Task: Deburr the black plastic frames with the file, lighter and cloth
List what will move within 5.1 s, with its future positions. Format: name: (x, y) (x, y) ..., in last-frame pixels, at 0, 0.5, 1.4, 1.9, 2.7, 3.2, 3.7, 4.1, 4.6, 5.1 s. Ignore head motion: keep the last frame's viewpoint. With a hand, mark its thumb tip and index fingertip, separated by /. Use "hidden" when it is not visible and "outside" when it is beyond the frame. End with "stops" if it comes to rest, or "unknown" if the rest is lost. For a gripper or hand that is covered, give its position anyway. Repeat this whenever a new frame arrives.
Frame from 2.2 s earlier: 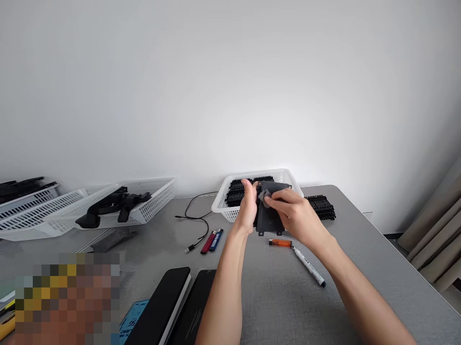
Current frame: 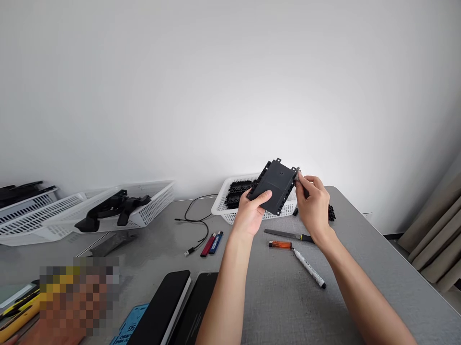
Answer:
black plastic frame: (274, 186) (260, 178) (269, 183) (260, 178) (267, 192) (271, 198) (274, 193) (270, 189) (271, 188) (278, 190)
grey cloth: (298, 178) (275, 191) (291, 185) (283, 201) (280, 262) stops
white marker pen: (309, 267) (309, 267) (309, 267) (309, 267) (309, 267) (309, 267) (309, 267) (308, 263) (337, 214) (299, 194)
left hand: (273, 192)/(268, 186) (258, 185)/(256, 178) (269, 191)/(265, 184) (261, 189)/(254, 181) (249, 200)/(253, 202) (257, 185)/(258, 177) (268, 202)/(262, 188) (265, 199)/(261, 186) (267, 198)/(262, 184) (274, 200)/(271, 186)
right hand: (301, 184)/(294, 173) (278, 201)/(266, 194) (294, 187)/(287, 179) (290, 205)/(280, 206) (291, 186)/(278, 193) (282, 197)/(280, 190) (287, 195)/(288, 191) (311, 271)/(307, 259) (329, 219)/(318, 203) (286, 198)/(291, 207)

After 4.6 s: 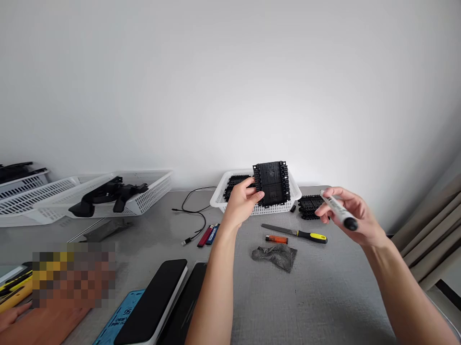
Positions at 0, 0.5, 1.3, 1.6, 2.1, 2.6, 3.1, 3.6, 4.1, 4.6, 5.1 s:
black plastic frame: (271, 183) (278, 186) (280, 187) (278, 185) (281, 189) (282, 190) (287, 195) (293, 198) (278, 186) (264, 183) (284, 214)
white marker pen: (339, 211) (302, 190) (302, 193) (310, 189) (313, 201) (312, 202) (319, 200) (321, 197) (339, 199) (310, 246) (311, 260)
left hand: (266, 193)/(262, 179) (273, 196)/(271, 181) (277, 198)/(275, 181) (277, 197)/(273, 182) (279, 199)/(276, 187) (280, 200)/(278, 187) (283, 203)/(277, 186) (287, 208)/(280, 187) (275, 192)/(271, 181) (259, 186)/(254, 177) (279, 204)/(281, 200)
right hand: (328, 216)/(317, 201) (286, 194)/(290, 203) (288, 197)/(292, 205) (294, 194)/(297, 201) (295, 199)/(295, 201) (295, 199)/(294, 202) (301, 193)/(301, 189) (304, 189)/(304, 186) (321, 193)/(320, 183) (313, 258)/(300, 249) (315, 226)/(309, 215)

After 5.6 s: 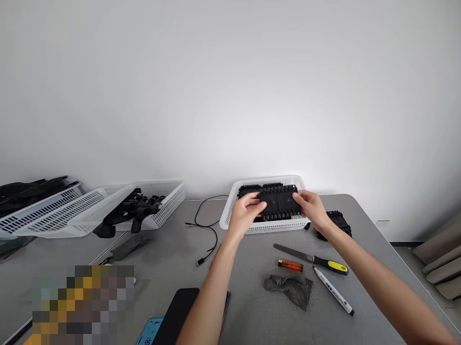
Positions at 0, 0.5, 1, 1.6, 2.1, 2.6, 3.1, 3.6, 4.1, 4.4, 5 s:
black plastic frame: (278, 202) (249, 186) (249, 189) stops
black plastic frame: (336, 221) (336, 221) (336, 221) (336, 221) (336, 218) (312, 268) (294, 267) (285, 257) (273, 248) (274, 251) (296, 259)
orange lighter: (290, 265) (290, 265) (290, 265) (290, 265) (290, 265) (290, 265) (290, 265) (290, 265) (291, 261) (314, 246) (325, 258)
left hand: (265, 202)/(261, 193) (239, 187)/(239, 184) (238, 187)/(238, 186) (244, 254)/(245, 245) outside/(273, 338) (298, 280)/(295, 265) (283, 268)/(281, 261) (275, 264)/(273, 257) (264, 258)/(261, 251) (265, 260)/(264, 253) (280, 268)/(282, 256)
right hand: (292, 194)/(297, 203) (257, 181)/(260, 181) (259, 184)/(261, 184) (327, 232)/(320, 207) (342, 230)/(330, 204) (307, 278)/(306, 237) (301, 280)/(309, 247) (308, 265)/(308, 243) (291, 262)/(292, 262) (311, 249)/(307, 247) (313, 253)/(314, 253)

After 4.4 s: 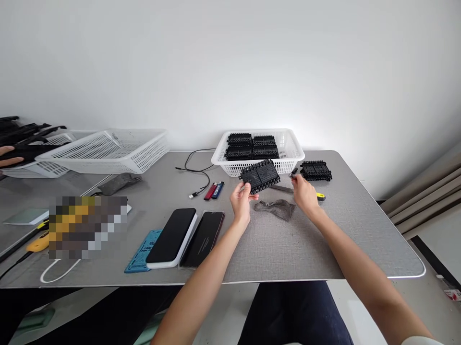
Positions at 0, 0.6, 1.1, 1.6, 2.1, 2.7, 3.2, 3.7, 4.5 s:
black plastic frame: (259, 176) (278, 183) (280, 184) (280, 184) (288, 188) (293, 192) (290, 189) (284, 187) (286, 185)
orange lighter: (295, 178) (304, 183) (307, 184) (298, 190) (278, 211) (282, 210) (286, 205) (295, 197) (283, 205)
left hand: (251, 184)/(250, 184) (264, 189)/(267, 186) (271, 194)/(270, 186) (271, 195)/(268, 187) (274, 198)/(276, 193) (276, 202)/(279, 197) (276, 201)/(278, 194) (274, 197)/(272, 189) (274, 197)/(275, 189)
right hand: (293, 183)/(290, 183) (294, 182)/(296, 184) (297, 182)/(297, 184) (299, 184)/(294, 192) (276, 202)/(275, 211) (279, 201)/(281, 208) (285, 197)/(285, 204) (296, 189)/(296, 196) (283, 192)/(285, 203)

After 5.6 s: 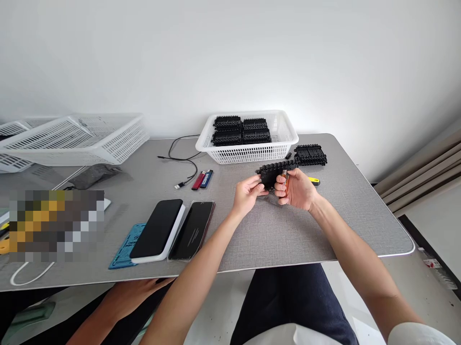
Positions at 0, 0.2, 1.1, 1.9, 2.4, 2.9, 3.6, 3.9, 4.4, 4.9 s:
black plastic frame: (276, 172) (274, 171) (273, 179) (271, 174) (277, 177) (274, 178) (259, 169) (269, 175) (276, 175) (270, 171)
orange lighter: (286, 182) (294, 176) (297, 172) (276, 190) (278, 191) (283, 187) (292, 175) (301, 174) (305, 173) (304, 170)
left hand: (266, 185)/(265, 175) (263, 183)/(262, 173) (262, 180)/(266, 173) (265, 184)/(267, 176) (268, 188)/(272, 176) (268, 188)/(270, 176) (258, 181)/(246, 170) (257, 177)/(260, 174) (266, 185)/(267, 180) (259, 180)/(258, 178)
right hand: (286, 173)/(287, 181) (293, 167)/(294, 176) (283, 168)/(284, 176) (275, 183)/(277, 192) (276, 184)/(277, 191) (281, 179)/(281, 186) (278, 173)/(283, 174) (285, 171)/(290, 176) (291, 168)/(298, 174) (299, 169)/(300, 176)

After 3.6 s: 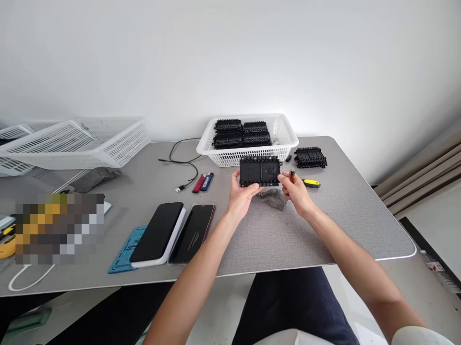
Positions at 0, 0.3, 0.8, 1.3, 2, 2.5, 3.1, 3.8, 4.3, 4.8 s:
black plastic frame: (260, 172) (270, 177) (276, 177) (271, 173) (279, 179) (280, 179) (273, 178) (275, 175) stops
orange lighter: (292, 177) (301, 177) (306, 176) (305, 173) (272, 200) (276, 198) (291, 184) (273, 198) (275, 199) (279, 195)
left hand: (259, 184)/(247, 172) (258, 179)/(260, 177) (267, 188)/(267, 183) (260, 183)/(259, 180) (265, 188)/(265, 182) (266, 189)/(267, 182) (261, 185)/(259, 179) (262, 186)/(260, 179) stops
right hand: (279, 176)/(284, 176) (286, 173)/(291, 178) (292, 171)/(298, 176) (299, 171)/(300, 178) (269, 192)/(270, 201) (274, 189)/(274, 197) (290, 176)/(290, 183) (269, 186)/(270, 198) (272, 190)/(273, 199) (277, 186)/(278, 193)

